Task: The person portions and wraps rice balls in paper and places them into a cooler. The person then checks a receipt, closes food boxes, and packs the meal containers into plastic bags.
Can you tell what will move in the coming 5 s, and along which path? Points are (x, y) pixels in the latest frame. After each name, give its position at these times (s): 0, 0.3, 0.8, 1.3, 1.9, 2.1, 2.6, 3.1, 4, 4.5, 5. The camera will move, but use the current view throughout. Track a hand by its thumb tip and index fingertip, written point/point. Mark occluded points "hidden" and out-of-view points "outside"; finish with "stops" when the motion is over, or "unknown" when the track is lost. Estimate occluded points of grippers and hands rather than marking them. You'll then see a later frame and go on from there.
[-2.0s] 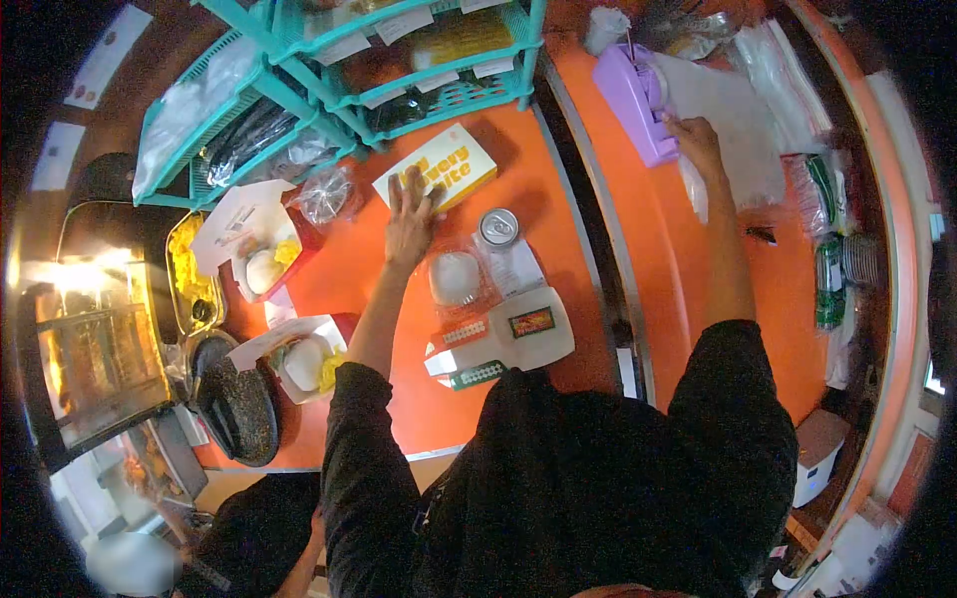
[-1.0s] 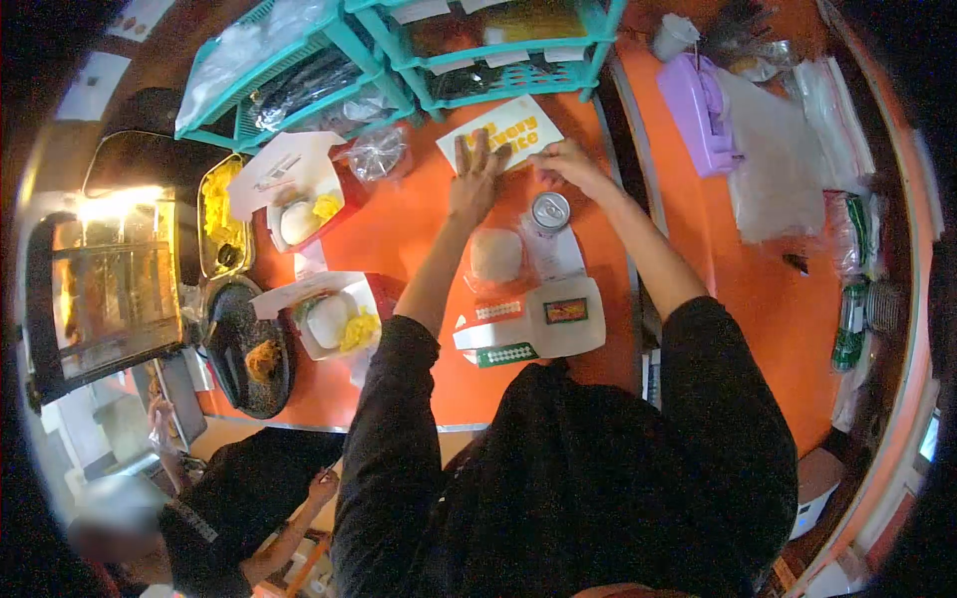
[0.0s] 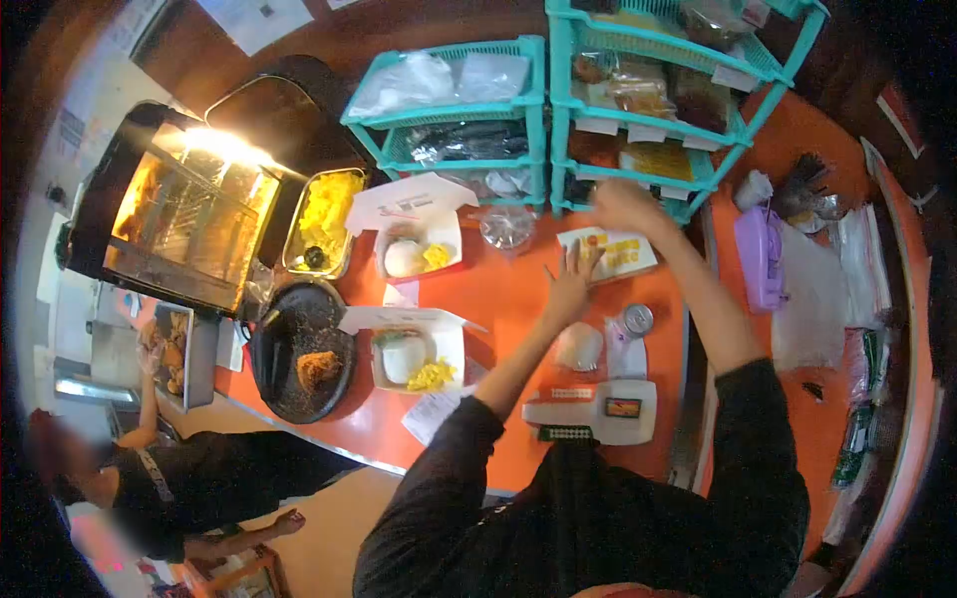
small clear plastic bag: hidden hidden hidden (477, 72) (423, 183) (486, 301) (636, 381) (661, 373) (639, 440) (617, 474) (613, 451)
left hand: (592, 289)/(603, 257) (543, 315)/(539, 280) (463, 322)/(463, 289) (460, 223)/(454, 186) (394, 161)/(462, 135) (380, 248)/(497, 223) (568, 382)/(552, 306) (601, 384)/(588, 354) (635, 444)/(621, 435) (596, 487)/(590, 482) (568, 446)/(571, 439)
right hand: (590, 213)/(599, 206) (479, 88)/(486, 83) (488, 83)/(489, 74) (490, 75)/(495, 73) (493, 207)/(495, 194) (540, 336)/(540, 333) (710, 386)/(703, 374) (725, 361)/(723, 359) (642, 437)/(647, 432) (640, 451)/(647, 446) (634, 431)/(634, 414)

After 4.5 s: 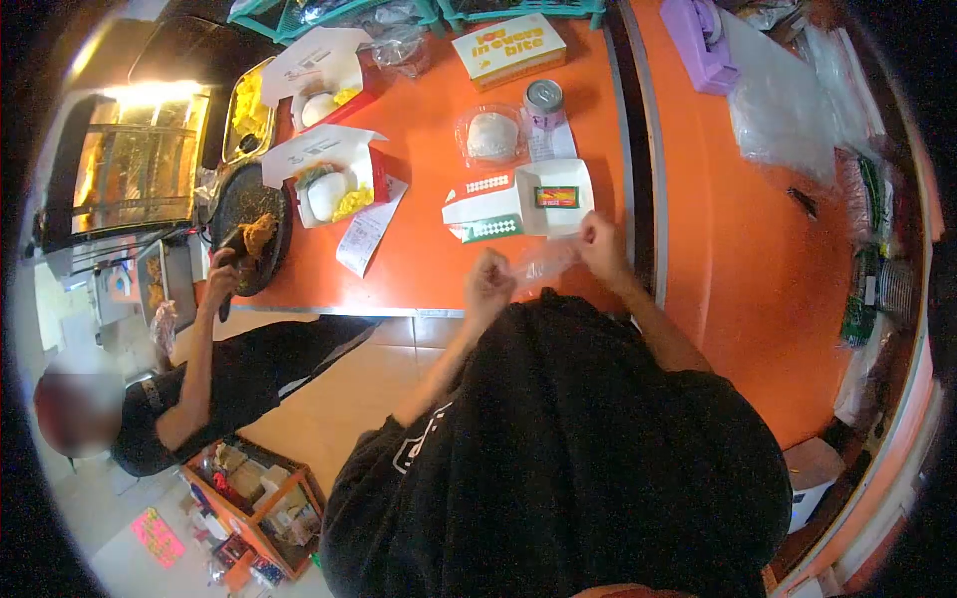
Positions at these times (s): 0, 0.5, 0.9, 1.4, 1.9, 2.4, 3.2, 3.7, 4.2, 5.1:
small purple drink can: (543, 102) (543, 102) (554, 75) (553, 57) (536, 75) (533, 70) (555, 63) (558, 103) (557, 94) (552, 100)
small clear plastic bag: (544, 265) (521, 226) (497, 94) (541, 68) (534, 83) (535, 67) (558, 53) (561, 94) (562, 84) (553, 96)
left hand: (519, 281)/(505, 271) (465, 223)/(466, 215) (457, 90)/(458, 93) (511, 49)/(537, 57) (528, 65)/(537, 80) (506, 58)/(496, 54) (558, 32)/outside (564, 42)/(545, 30) (560, 38)/(538, 29) (556, 52)/(549, 33)
right hand: (573, 238)/(580, 232) (542, 198)/(538, 177) (550, 92)/(564, 57) (544, 63)/(569, 40) (533, 81)/(549, 51) (570, 58)/(578, 63) (575, 5)/(583, 14) (577, 55)/(561, 41) (575, 41)/(573, 43) (551, 65)/(548, 55)

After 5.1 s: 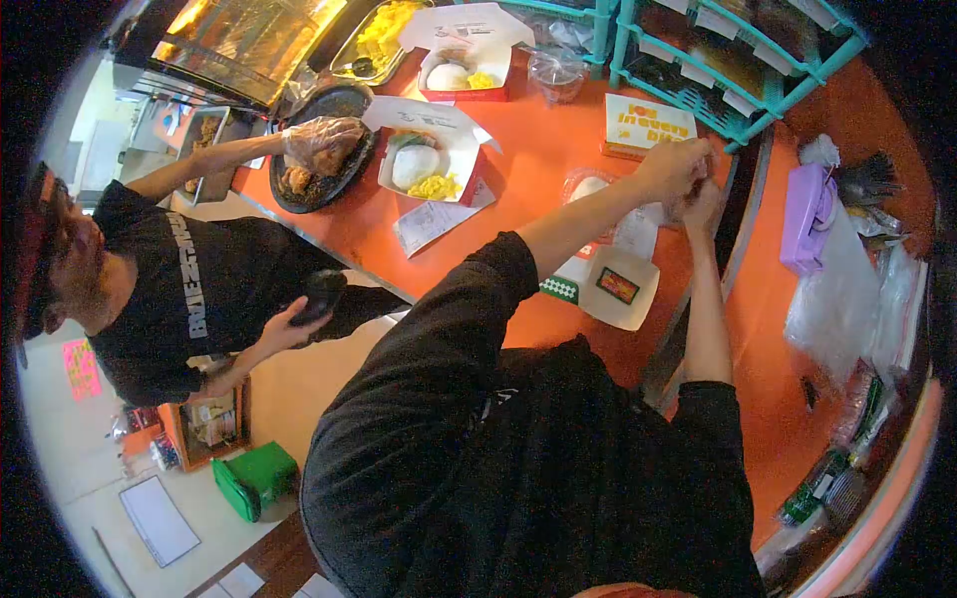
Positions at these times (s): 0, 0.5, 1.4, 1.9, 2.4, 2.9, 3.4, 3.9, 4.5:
small purple drink can: (668, 211) (666, 209) (673, 205) (672, 208) (677, 213) (674, 209) (667, 200) (668, 196) (668, 191)
small clear plastic bag: (671, 208) (669, 206) (673, 202) (673, 206) (680, 208) (676, 203) (670, 195) (668, 200) (669, 188)
left hand: (700, 177)/(704, 158) (699, 168)/(697, 151) (654, 197)/(652, 190) (666, 207)/(668, 201) (695, 192)/(692, 188) (688, 174)/(685, 165) (676, 168)/(675, 163) (679, 175)/(677, 171) (662, 209)/(665, 186)
right hand: (682, 177)/(685, 166) (688, 167)/(692, 162) (717, 160)/(706, 167) (718, 143)/(700, 158) (731, 151)/(711, 159) (696, 197)/(696, 187) (686, 176)/(688, 170) (680, 169)/(683, 163) (690, 158)/(696, 167)

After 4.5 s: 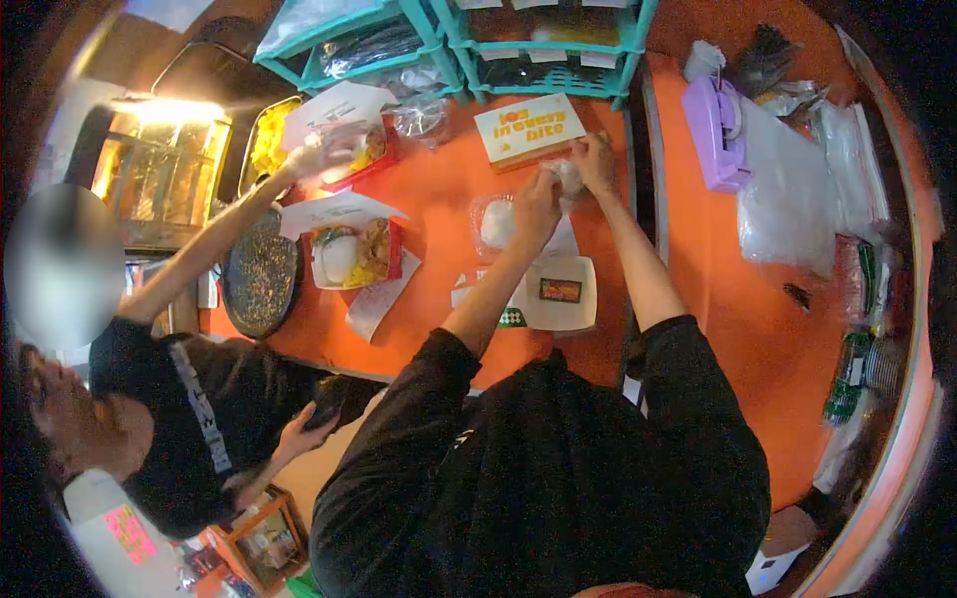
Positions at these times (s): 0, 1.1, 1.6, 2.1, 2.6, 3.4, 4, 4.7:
small purple drink can: (567, 179) (572, 159) stops
small clear plastic bag: (567, 176) (572, 156) stops
large clear plastic bag: hidden (785, 202) (790, 201) (850, 266) (765, 350) (443, 417) (427, 380) (399, 304)
left hand: (562, 202)/(555, 179) (637, 243)/(625, 192) (615, 280)/(607, 240) (588, 303)/(579, 273) (746, 284)/(775, 299) (389, 464)/(407, 430) (432, 376)/(423, 368) (293, 377)/(259, 355)
right hand: (572, 139)/(582, 143) (790, 217)/(799, 218) (821, 206)/(825, 207) (847, 218)/(848, 220) (734, 418)/(738, 411) (462, 359)/(444, 343) (451, 386)/(443, 370) (422, 244)/(422, 226)

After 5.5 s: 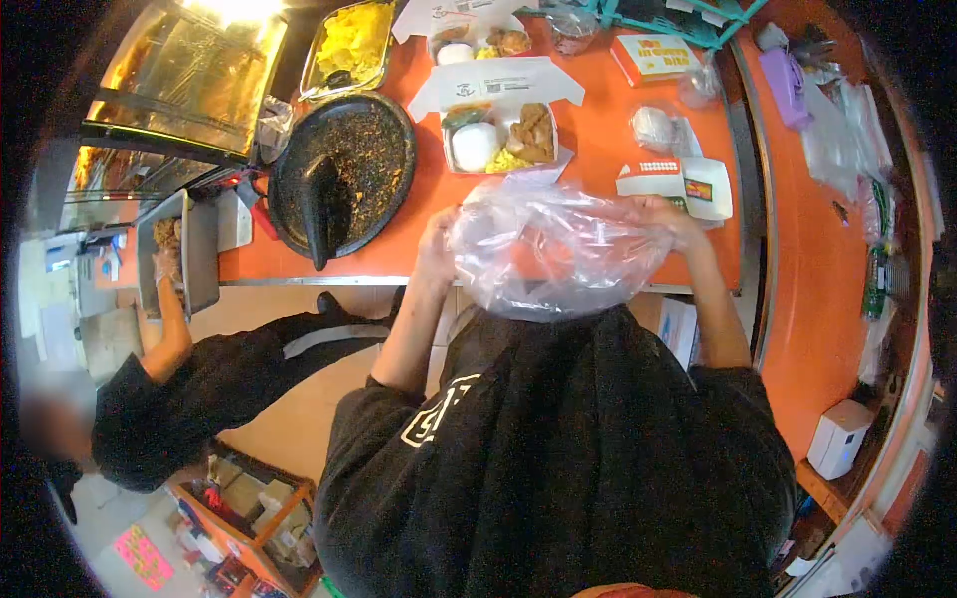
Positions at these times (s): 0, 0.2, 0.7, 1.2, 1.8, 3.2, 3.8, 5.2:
large clear plastic bag: (550, 248) (547, 231) (525, 237) (522, 224) stops
red meal box with round logo: (498, 130) (498, 130) (498, 130) (498, 130) (503, 134) (507, 136) (503, 133) (525, 126)
left hand: (463, 211)/(482, 204) (466, 196)/(489, 188) (489, 212)/(483, 199) (457, 136)/(446, 111) (460, 133)/(444, 127) (477, 167)/(472, 108) (488, 172)/(499, 126) (528, 156)/(517, 130)
right hand: (634, 205)/(620, 205) (618, 211)/(617, 200) (578, 247)/(573, 220) (573, 117)/(575, 107) (544, 124)/(556, 116) (554, 161)/(536, 100) (548, 156)/(533, 110) (802, 125)/(799, 128)

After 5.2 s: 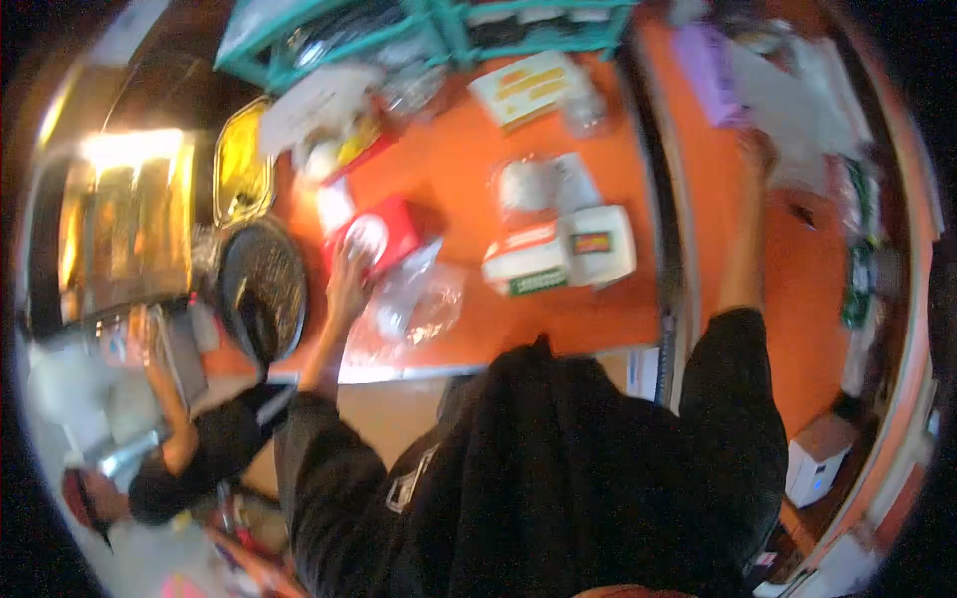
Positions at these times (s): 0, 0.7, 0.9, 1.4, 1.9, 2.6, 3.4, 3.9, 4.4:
large clear plastic bag: (419, 302) (419, 302) (419, 302) (419, 302) (365, 334) (386, 335) (417, 278) (388, 300) (336, 326)
red meal box with round logo: (374, 241) (362, 236) (359, 238) (341, 255) (400, 318) (406, 292) (408, 280) (373, 301) (340, 336)
left hand: (381, 272)/(366, 248) (372, 271)/(358, 248) (370, 275)/(354, 250) (294, 282)/(302, 266) (346, 343)/(350, 330) (350, 357)/(352, 353) (276, 317)/(261, 314) (302, 339)/(298, 335) (230, 365)/(219, 353)
right hand: (732, 123)/(729, 127) (381, 255)/(394, 263) (392, 252)/(411, 254) (347, 238)/(369, 223) (407, 307)/(418, 282) (416, 284)/(430, 267) (449, 266)/(450, 260) (421, 257)/(433, 251) (345, 273)/(349, 257)

